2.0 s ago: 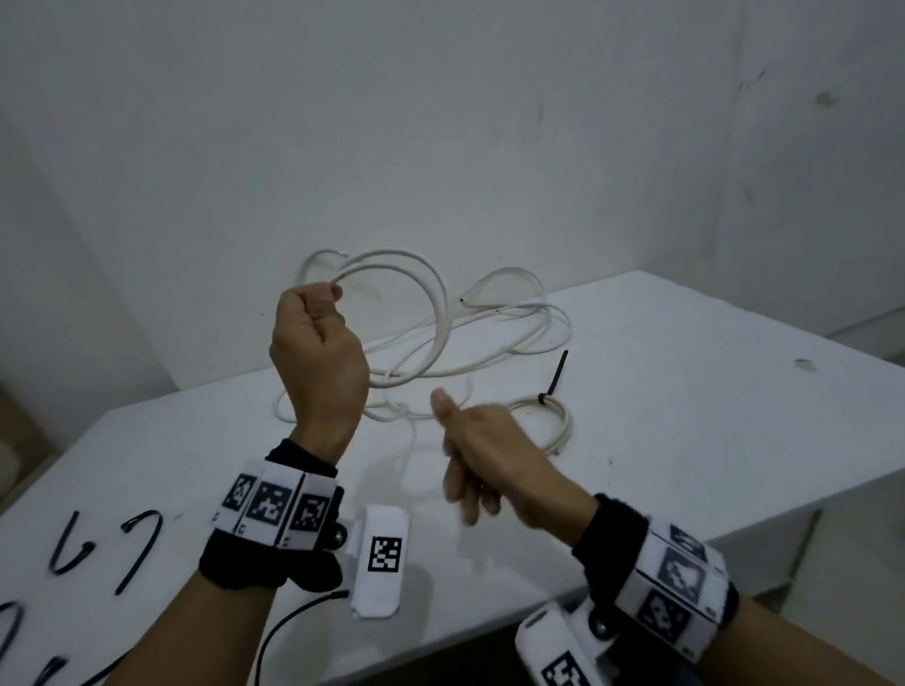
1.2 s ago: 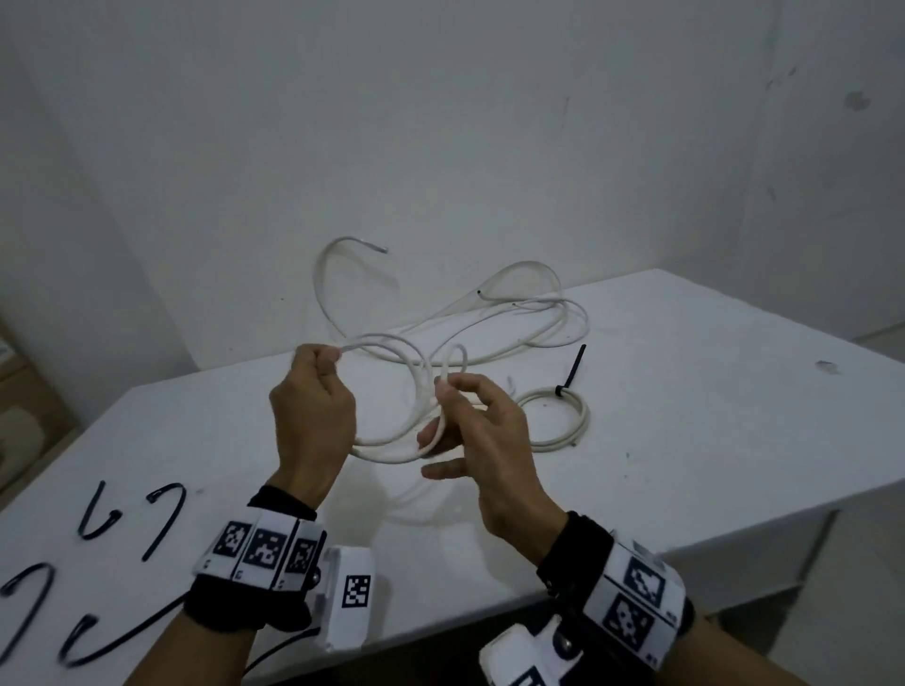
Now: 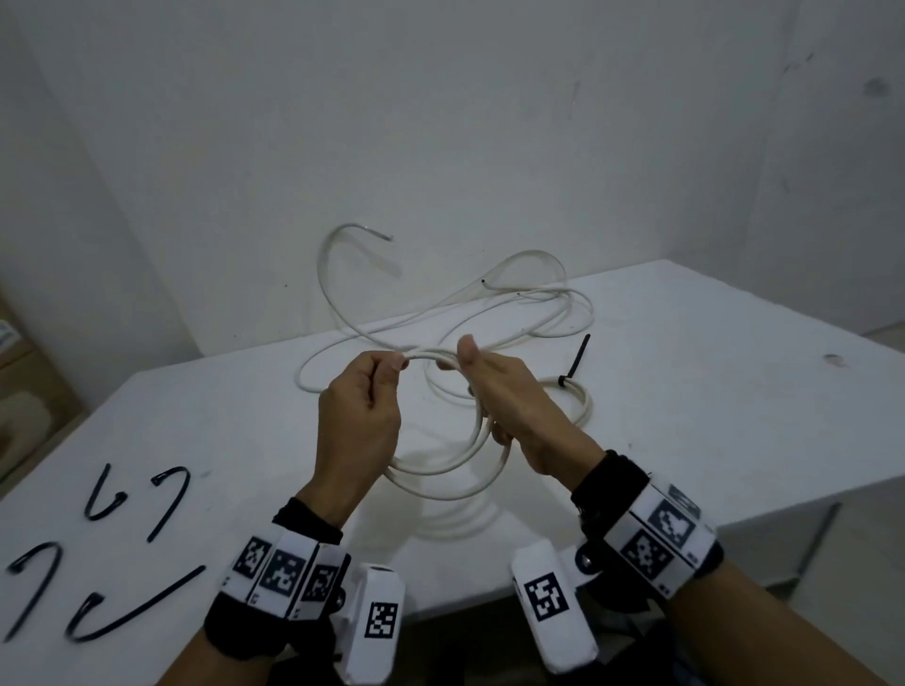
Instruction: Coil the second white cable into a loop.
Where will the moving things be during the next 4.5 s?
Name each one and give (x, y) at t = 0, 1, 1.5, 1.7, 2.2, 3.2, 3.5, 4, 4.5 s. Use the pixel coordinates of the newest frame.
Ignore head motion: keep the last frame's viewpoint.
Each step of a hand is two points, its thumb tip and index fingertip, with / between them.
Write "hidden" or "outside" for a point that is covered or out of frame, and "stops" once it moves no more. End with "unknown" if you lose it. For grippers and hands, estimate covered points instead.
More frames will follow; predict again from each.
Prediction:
white cable (second): (441, 421) (451, 433) (445, 440) (449, 440) (450, 436) (435, 404) (378, 353) (399, 373) (418, 386)
left hand: (389, 354)/(407, 366) (436, 370)/(423, 374) (417, 348)/(425, 362) (415, 347)/(427, 379) (413, 339)/(430, 375) (400, 340)/(416, 364) (309, 311)/(338, 329) (340, 335)/(371, 351) (356, 346)/(387, 361)
right hand: (460, 330)/(436, 366) (445, 355)/(442, 384) (435, 368)/(430, 384) (438, 371)/(433, 387) (425, 363)/(437, 389) (430, 349)/(431, 345) (449, 407)/(461, 432) (438, 401)/(430, 394) (448, 382)/(451, 379)

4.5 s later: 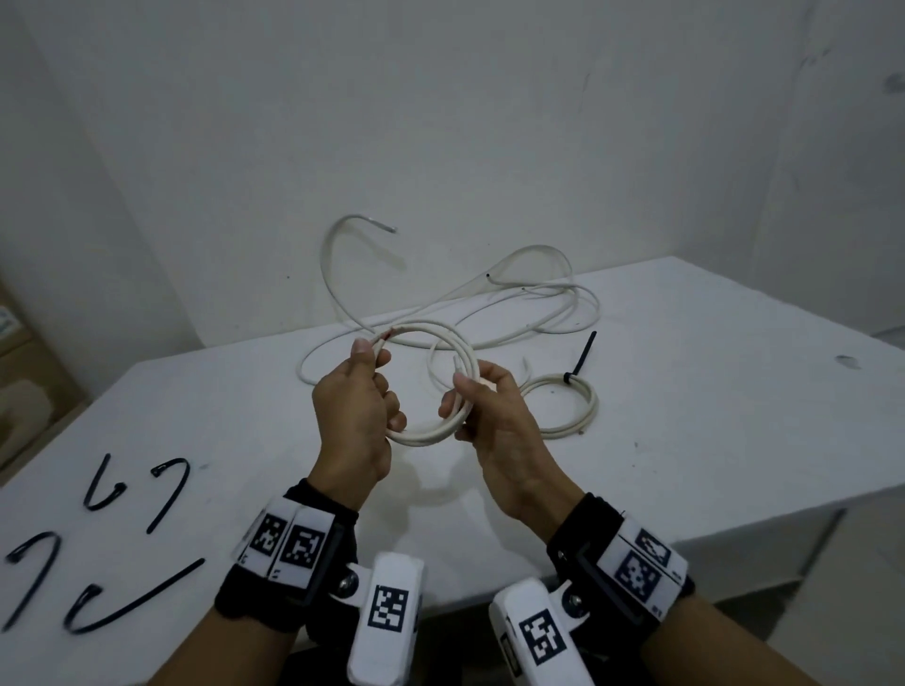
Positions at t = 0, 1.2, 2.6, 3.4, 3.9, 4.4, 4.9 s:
white cable (second): (421, 382) (437, 402) (455, 448) (406, 468) (386, 457) (371, 439) (379, 447)
left hand: (359, 339)/(391, 356) (418, 361)/(419, 358) (433, 402)/(417, 392) (412, 403)/(400, 410) (341, 372)/(368, 407) (317, 386)/(329, 410) (330, 385)/(337, 420)
right hand: (452, 378)/(456, 375) (465, 382)/(470, 385) (448, 396)/(440, 370) (420, 417)/(416, 417) (394, 410)/(416, 406) (421, 378)/(390, 406) (432, 378)/(412, 423)

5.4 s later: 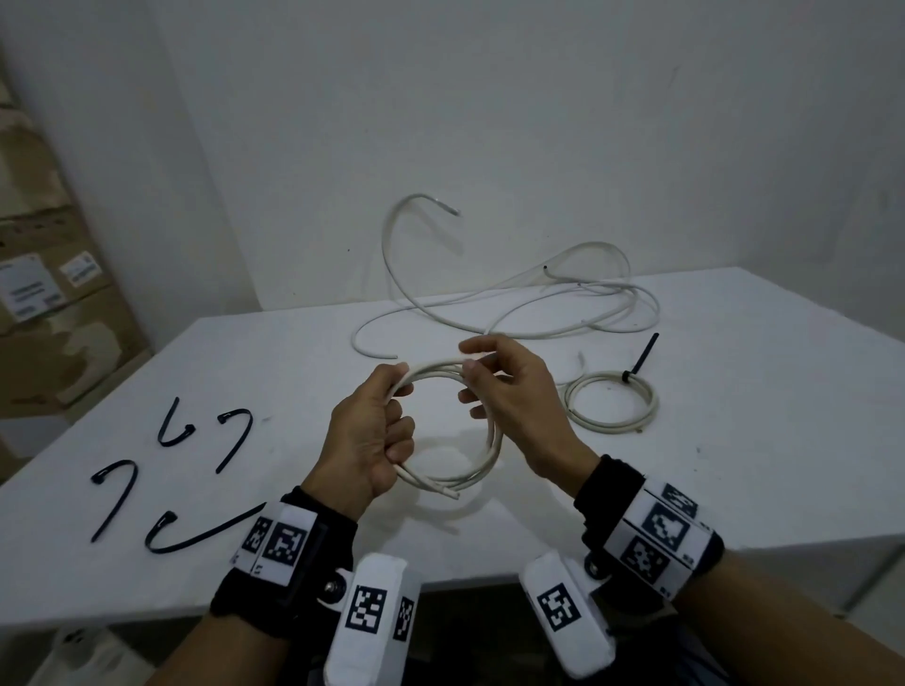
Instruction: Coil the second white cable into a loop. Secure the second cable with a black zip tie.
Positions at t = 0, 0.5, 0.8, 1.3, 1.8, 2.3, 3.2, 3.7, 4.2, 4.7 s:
white cable (second): (445, 427) (445, 427) (431, 433) (249, 451) (120, 472) (187, 452) (361, 424) (456, 426) (473, 436) (473, 442)
black zip tie: (201, 537) (201, 537) (201, 537) (201, 537) (222, 545) (218, 534) (447, 365) (500, 316) (482, 349) (461, 340)
left hand: (403, 365)/(406, 388) (405, 364)/(407, 387) (393, 355)/(396, 387) (230, 375)/(183, 400) (100, 387)/(45, 420) (170, 368)/(120, 400) (355, 350)/(318, 373) (464, 356)/(456, 335) (479, 365)/(470, 380) (469, 360)/(465, 367)
right hand: (465, 360)/(456, 353) (457, 389)/(468, 394) (447, 397)/(471, 369) (317, 431)/(328, 417) (247, 535)/(244, 520) (271, 518)/(244, 502) (468, 404)/(471, 409) (522, 322)/(509, 313) (518, 309)/(510, 318) (466, 399)/(478, 393)

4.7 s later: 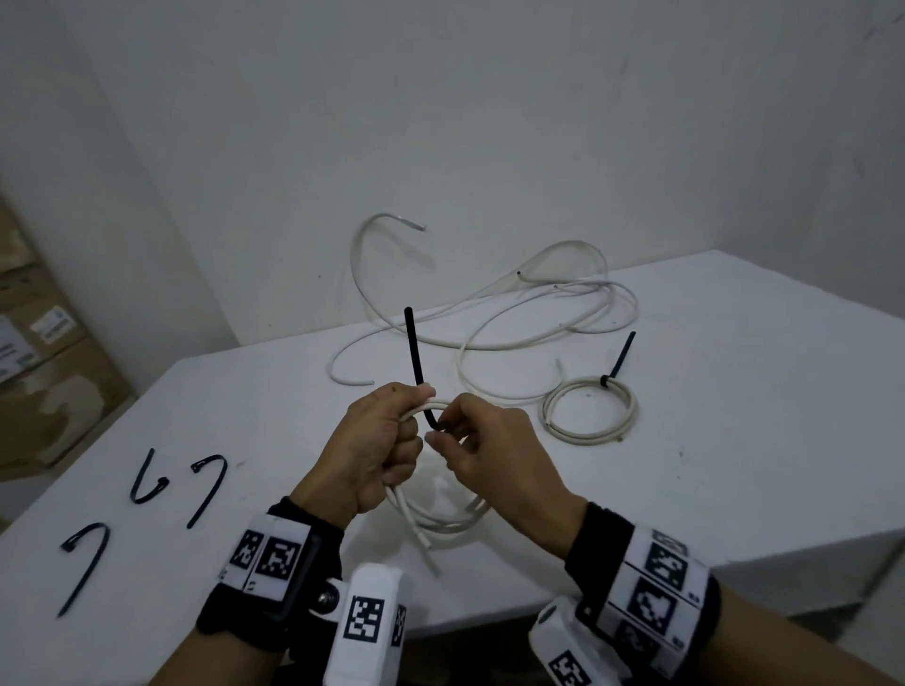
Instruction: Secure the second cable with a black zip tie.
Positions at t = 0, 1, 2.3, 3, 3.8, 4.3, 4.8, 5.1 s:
white cable (second): (438, 474) (431, 470) (467, 490) (491, 495) (522, 493) (475, 474) (527, 432) (539, 428)
black zip tie: (417, 368) (447, 420) (465, 419) (495, 385) (482, 362) (442, 354) (508, 332) (524, 326)
left hand: (427, 388)/(425, 395) (432, 397)/(432, 413) (460, 390)/(471, 385) (495, 408)/(511, 404) (486, 389)/(501, 407) (448, 369)/(461, 388) (489, 452)/(495, 423) (489, 435)/(488, 420)
right hand: (424, 432)/(438, 422) (464, 377)/(448, 353) (456, 375)/(476, 390) (478, 318)/(497, 340) (471, 357)/(493, 380) (474, 380)/(472, 415) (541, 368)/(536, 387) (547, 369)/(537, 389)

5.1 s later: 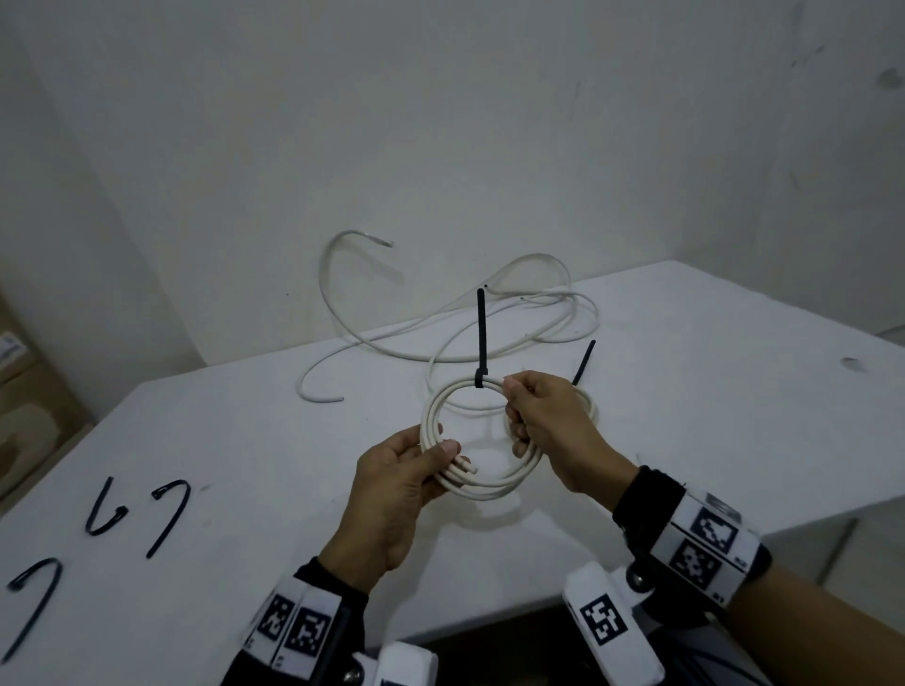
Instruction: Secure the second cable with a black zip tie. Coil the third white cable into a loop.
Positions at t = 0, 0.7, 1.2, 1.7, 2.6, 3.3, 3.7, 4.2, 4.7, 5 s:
white cable (second): (484, 437) (540, 432) (565, 390) (557, 393) (538, 411) stops
black zip tie: (482, 339) (545, 356) (567, 346) (558, 348) hidden (555, 353) stops
white cable (third): (495, 311) (495, 311) (495, 311) (495, 311) (477, 329) (472, 272) (413, 339) (376, 405) (408, 425) (412, 420)
left hand: (452, 447)/(452, 432) (502, 442)/(493, 431) (528, 413)/(512, 400) (481, 417)/(482, 403) (421, 350)/(417, 362) (363, 376)/(354, 401) (353, 334)/(362, 353) (327, 389)/(341, 379) (299, 406)/(309, 379) (275, 384)/(297, 388)
right hand: (507, 380)/(498, 399) (569, 422)/(573, 407) (592, 397)/(588, 397) (569, 390)/(583, 373) (413, 265)/(405, 298) (581, 169)/(563, 177) (448, 248)/(440, 264) (391, 373)/(363, 394) (513, 380)/(478, 378) (518, 355)/(497, 342)

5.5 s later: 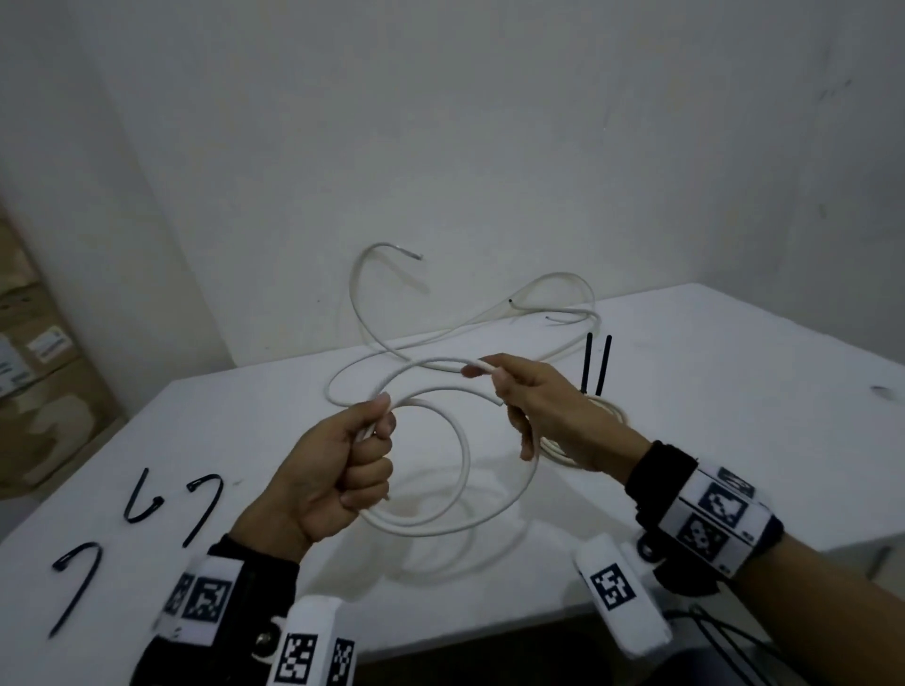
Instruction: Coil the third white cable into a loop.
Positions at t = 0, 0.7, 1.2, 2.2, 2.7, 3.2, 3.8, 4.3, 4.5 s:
white cable (third): (448, 447) (464, 510) (470, 496) (478, 460) (487, 467) (463, 456) (465, 456) (465, 452) (450, 441)
left hand: (387, 397)/(380, 430) (455, 420)/(445, 464) (457, 404)/(427, 454) (413, 400)/(446, 422) (434, 418)/(472, 425) (405, 418)/(401, 428) (407, 427)/(397, 446) (408, 425)/(401, 447) (389, 422)/(395, 427)
right hand: (486, 366)/(460, 374) (441, 412)/(453, 456) (443, 388)/(473, 436) (472, 373)/(484, 406) (465, 392)/(476, 419) (513, 412)/(504, 427) (495, 431)/(504, 440) (492, 424)/(506, 402) (509, 410)/(503, 425)

